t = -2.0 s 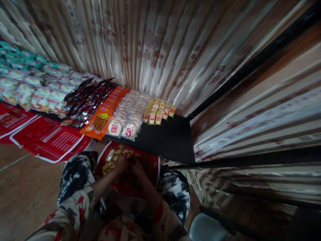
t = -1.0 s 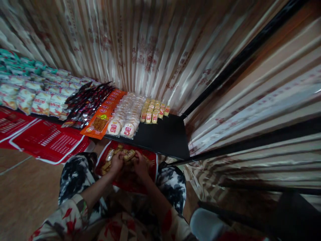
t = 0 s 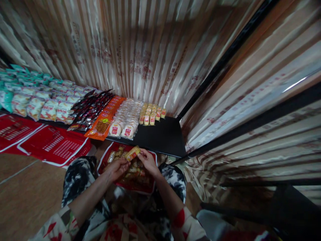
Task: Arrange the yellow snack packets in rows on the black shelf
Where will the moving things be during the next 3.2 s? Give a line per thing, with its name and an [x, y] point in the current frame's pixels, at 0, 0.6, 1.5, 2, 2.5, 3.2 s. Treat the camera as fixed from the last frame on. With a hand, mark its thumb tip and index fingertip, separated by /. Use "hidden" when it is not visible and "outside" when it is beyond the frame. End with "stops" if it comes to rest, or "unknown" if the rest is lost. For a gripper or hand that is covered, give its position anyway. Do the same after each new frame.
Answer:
yellow snack packet: [133, 154] [143, 151] [164, 125] [162, 118] stops
right hand: [138, 155]/[136, 149] [146, 155]/[144, 149] [164, 129]/[163, 126] [163, 120]/[162, 118] [162, 120]/[162, 118] [162, 123]/[163, 119]

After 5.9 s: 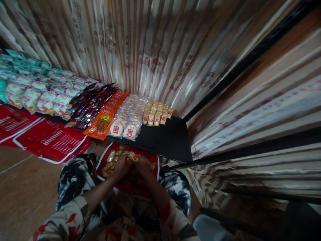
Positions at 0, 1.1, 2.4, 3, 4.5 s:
yellow snack packet: [133, 157] [148, 148] [166, 122] stops
left hand: [127, 160]/[129, 157] [146, 148]/[143, 139] [167, 130]/[167, 125] [165, 129]/[167, 125] [162, 139]/[165, 137]
right hand: [135, 161]/[135, 157] [149, 153]/[148, 149] [167, 126]/[166, 124] [167, 125]/[166, 123] [164, 139]/[162, 131]

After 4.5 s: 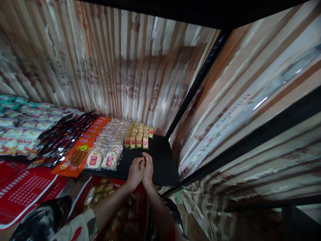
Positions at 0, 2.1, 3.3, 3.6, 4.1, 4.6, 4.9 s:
yellow snack packet: hidden [116, 202] [134, 171] [138, 162] [140, 149] [142, 146] [142, 146]
left hand: [142, 163]/[146, 160] [111, 201]/[115, 195] [130, 167]/[130, 160] [135, 166]/[134, 158] [139, 157]/[138, 151] [145, 151]/[142, 147] [144, 151]/[142, 148]
right hand: [145, 163]/[143, 154] [119, 203]/[117, 202] [135, 174]/[136, 168] [139, 165]/[140, 160] [142, 153]/[143, 149] [148, 151]/[144, 146] [146, 151]/[146, 147]

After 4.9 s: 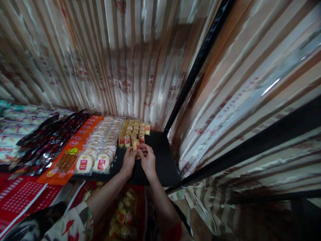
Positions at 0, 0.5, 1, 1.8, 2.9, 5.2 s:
yellow snack packet: [136, 145] [143, 145] [155, 138] [149, 132] stops
left hand: [138, 151]/[136, 148] [142, 148]/[143, 146] [149, 153]/[153, 145] [149, 148]/[151, 141] [149, 150]/[150, 141] [111, 210]/[115, 211]
right hand: [140, 150]/[141, 145] [143, 149]/[144, 147] [156, 142]/[159, 140] [150, 135]/[152, 136] [150, 135]/[153, 134] [113, 216]/[108, 209]

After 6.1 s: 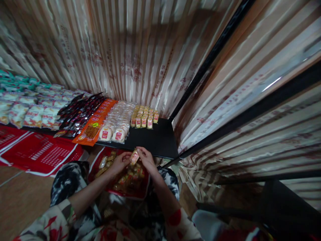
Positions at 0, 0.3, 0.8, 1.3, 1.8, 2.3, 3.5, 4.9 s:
yellow snack packet: [134, 157] [137, 153] [144, 146] [152, 142] [162, 127] [158, 120] [155, 120] [155, 121]
left hand: [134, 160]/[133, 156] [135, 152]/[134, 150] [144, 146]/[140, 143] [150, 142]/[152, 137] [156, 132]/[160, 129] [154, 132]/[157, 127] [154, 132]/[157, 127] [148, 164]/[151, 161]
right hand: [138, 150]/[136, 149] [143, 149]/[140, 147] [150, 147]/[152, 146] [153, 146]/[155, 139] [161, 129]/[164, 126] [157, 121]/[160, 119] [157, 120]/[157, 117] [152, 137]/[150, 134]

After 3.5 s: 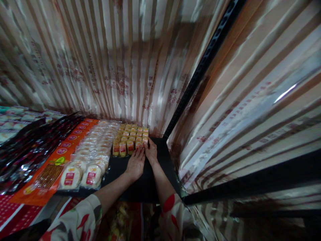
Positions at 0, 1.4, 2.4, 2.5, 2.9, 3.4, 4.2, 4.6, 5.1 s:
yellow snack packet: hidden hidden hidden hidden [86, 240] [98, 239] [141, 180] [148, 160] [148, 147]
left hand: [143, 163]/[146, 154] [132, 229]/[138, 221] outside outside outside [98, 233]/[93, 239] [141, 177]/[140, 176] [142, 166]/[146, 163] [139, 165]/[143, 158]
right hand: [146, 143]/[147, 138] [137, 178]/[135, 171] outside outside/[88, 240] outside/[90, 223] outside/[102, 222] [140, 187]/[143, 178] [147, 166]/[151, 161] [147, 153]/[151, 151]

